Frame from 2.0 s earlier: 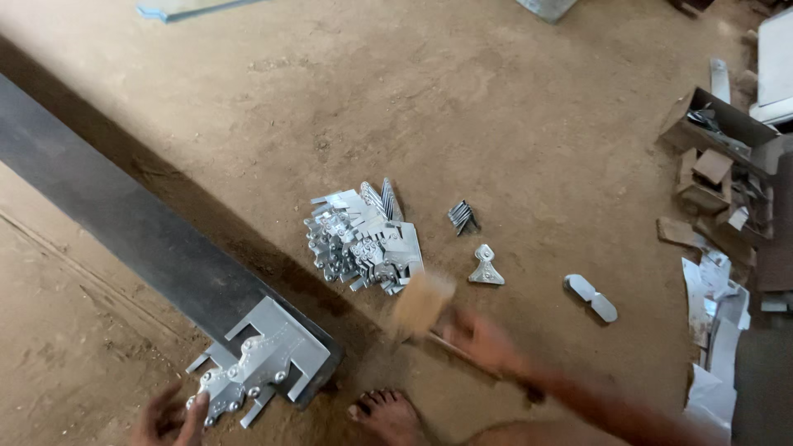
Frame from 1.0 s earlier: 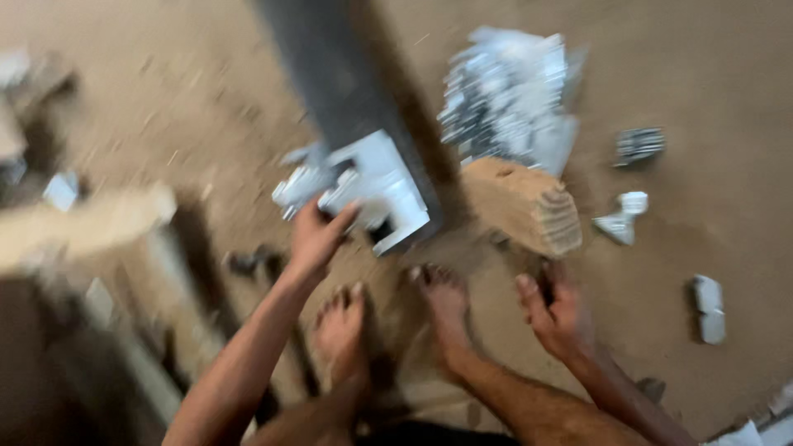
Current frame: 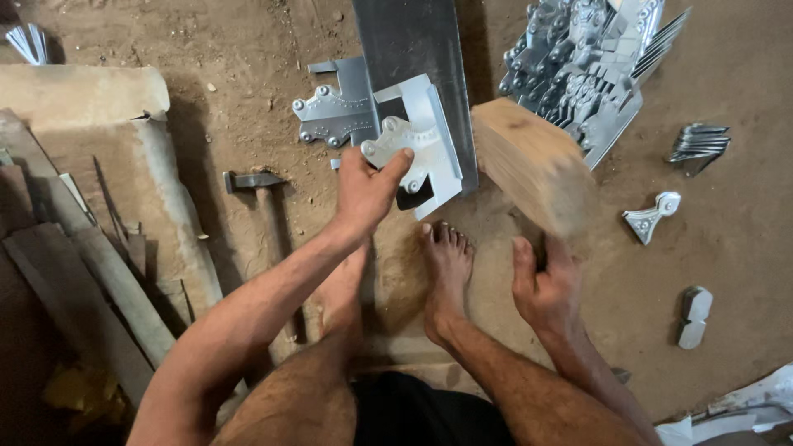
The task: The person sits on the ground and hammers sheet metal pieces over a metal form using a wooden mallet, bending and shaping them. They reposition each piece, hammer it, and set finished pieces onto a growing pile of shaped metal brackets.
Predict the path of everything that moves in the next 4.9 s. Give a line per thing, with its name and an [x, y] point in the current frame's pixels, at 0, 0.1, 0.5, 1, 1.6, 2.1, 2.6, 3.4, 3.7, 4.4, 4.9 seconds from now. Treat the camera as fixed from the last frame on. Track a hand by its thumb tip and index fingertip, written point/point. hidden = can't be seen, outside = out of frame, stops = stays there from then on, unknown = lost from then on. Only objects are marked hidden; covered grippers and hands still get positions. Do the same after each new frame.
wooden mallet: [535, 171] [514, 172] [512, 124] [483, 123] [506, 165] [505, 152] [573, 127] [564, 189] [564, 193] [497, 83] [562, 150]
embossed sheet metal bracket: [415, 146] [414, 150] [415, 159] [415, 160] [405, 141] [406, 140] [409, 144] [408, 144] [404, 146] [404, 144] [472, 114]
left hand: [407, 153]/[407, 160] [407, 159]/[409, 163] [407, 167]/[410, 173] [404, 173]/[409, 173] [397, 150]/[403, 149] [395, 153]/[397, 156] [402, 155]/[405, 154] [399, 155]/[402, 152] [390, 157]/[391, 164] [387, 154]/[386, 161] [416, 123]/[434, 93]
right hand: [513, 236]/[528, 214] [511, 232]/[524, 204] [507, 213]/[519, 193] [504, 212]/[512, 201] [513, 247]/[521, 239] [519, 222]/[531, 210] [517, 189]/[530, 172] [525, 246]/[533, 242] [523, 244]/[529, 242] [501, 187]/[515, 159] [568, 217]/[580, 196]

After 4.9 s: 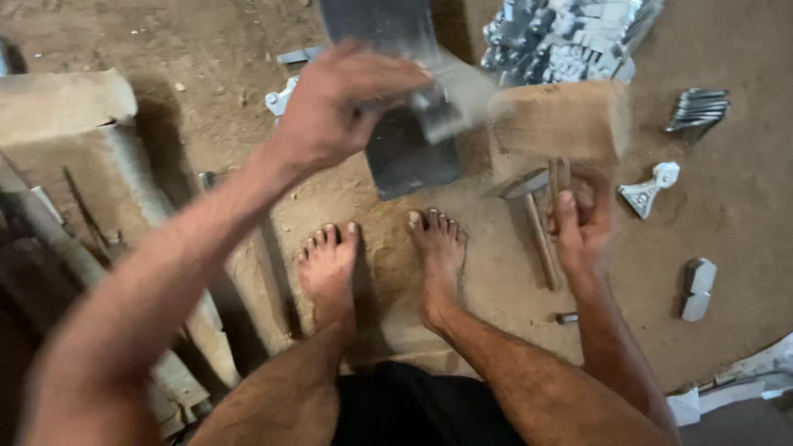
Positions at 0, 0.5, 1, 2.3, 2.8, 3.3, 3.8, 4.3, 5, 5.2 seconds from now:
wooden mallet: [558, 126] [597, 117] [508, 134] [549, 74] [555, 50] [537, 45] [501, 127] [523, 98] [507, 72] [482, 120]
embossed sheet metal bracket: [452, 97] [413, 114] [412, 113] [426, 113] [401, 116] stops
left hand: [402, 109]/[418, 76] [350, 147]/[396, 129] [355, 150]/[401, 130] [385, 143]/[423, 121] [371, 123]/[362, 134] [372, 120]/[363, 126] [373, 120]/[362, 130] [376, 122]/[364, 130] [379, 120]/[371, 123] [378, 121]/[368, 132]
right hand: [566, 196]/[578, 173] [555, 188]/[537, 201] [561, 209]/[545, 192] [516, 151]/[546, 115] [509, 151]/[540, 101] [516, 156]/[535, 115] [510, 218]/[522, 187] [517, 189]/[543, 145] [508, 182]/[527, 143] [506, 208]/[513, 182]

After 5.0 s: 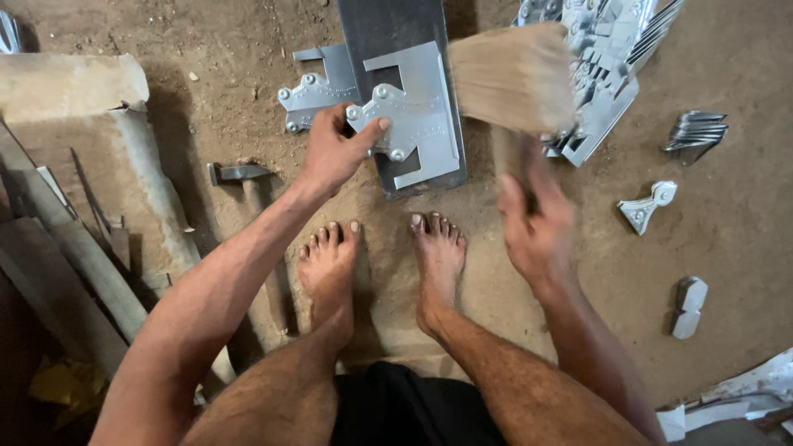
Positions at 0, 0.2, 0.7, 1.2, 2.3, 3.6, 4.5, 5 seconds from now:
wooden mallet: [513, 83] [486, 129] [490, 228] [462, 238] [517, 226] [532, 140] [474, 81] [543, 112]
embossed sheet metal bracket: [409, 118] [406, 118] [390, 122] [617, 126] stops
embossed sheet metal bracket: [316, 94] [316, 94] [316, 94] [316, 94] [306, 106] [402, 115] [400, 137] [401, 136]
left hand: [384, 122]/[376, 126] [383, 124]/[373, 134] [344, 128]/[340, 131] [445, 75]/[445, 19] [284, 118]/[250, 102] [400, 122]/[398, 137] [399, 143]/[395, 161] [395, 150]/[392, 166]
right hand: [509, 191]/[529, 153] [505, 217]/[513, 191] [483, 278]/[493, 262] [433, 269]/[440, 248] [513, 271]/[520, 254] [519, 231]/[534, 206] [501, 201]/[520, 164] [521, 204]/[539, 178]

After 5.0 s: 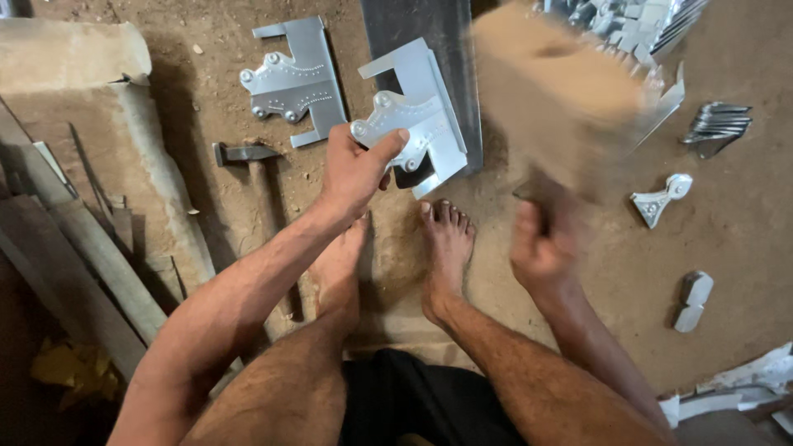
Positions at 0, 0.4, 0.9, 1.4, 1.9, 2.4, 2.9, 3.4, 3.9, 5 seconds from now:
wooden mallet: [558, 99] [527, 113] [520, 158] [614, 103] [534, 67] [528, 133] [488, 81] [625, 91] [519, 111] [522, 47]
embossed sheet metal bracket: [413, 120] [408, 120] [406, 122] [410, 122] [410, 123] [409, 122] [403, 121] [418, 94] [416, 94] [423, 94]
left hand: [402, 135]/[398, 152] [399, 134]/[396, 150] [394, 136]/[395, 148] [396, 137]/[395, 147] [401, 136]/[399, 148] [396, 135]/[398, 148] [386, 139]/[386, 149] [382, 111]/[426, 103] [360, 121]/[407, 106] [371, 122]/[417, 106]
right hand: [530, 194]/[550, 168] [526, 229]/[532, 212] [515, 240]/[519, 234] [539, 191]/[562, 157] [521, 189]/[543, 152] [522, 243]/[537, 214] [502, 198]/[519, 159] [574, 185]/[581, 165] [512, 190]/[516, 177] [511, 132]/[527, 105]

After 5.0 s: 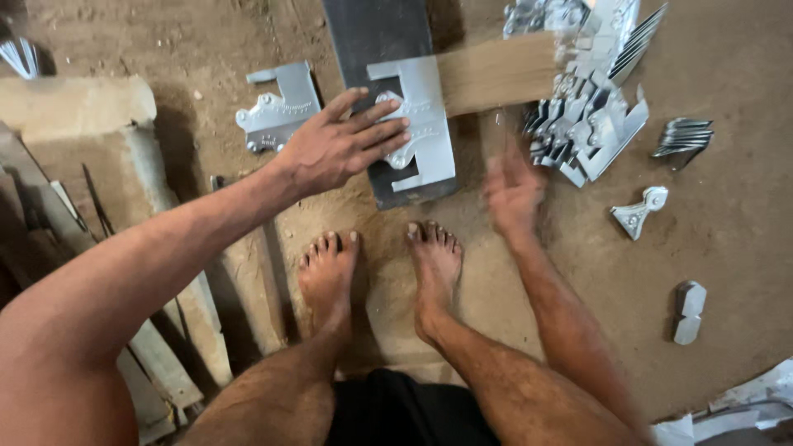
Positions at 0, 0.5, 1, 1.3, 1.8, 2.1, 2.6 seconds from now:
wooden mallet: [502, 77] [566, 120] [482, 58] [483, 78] [582, 162] [541, 139] [556, 76]
embossed sheet metal bracket: [411, 124] [434, 130] [400, 128] stops
left hand: [364, 152]/[406, 134] [390, 152]/[392, 129] [376, 135]/[365, 150] [377, 135]/[360, 149] [380, 135]/[368, 147] stops
right hand: [499, 155]/[512, 129] [513, 201]/[544, 175] [486, 167]/[498, 125] [488, 183]/[501, 140] [530, 249]/[566, 217] [517, 229]/[541, 197] [506, 162]/[544, 116]

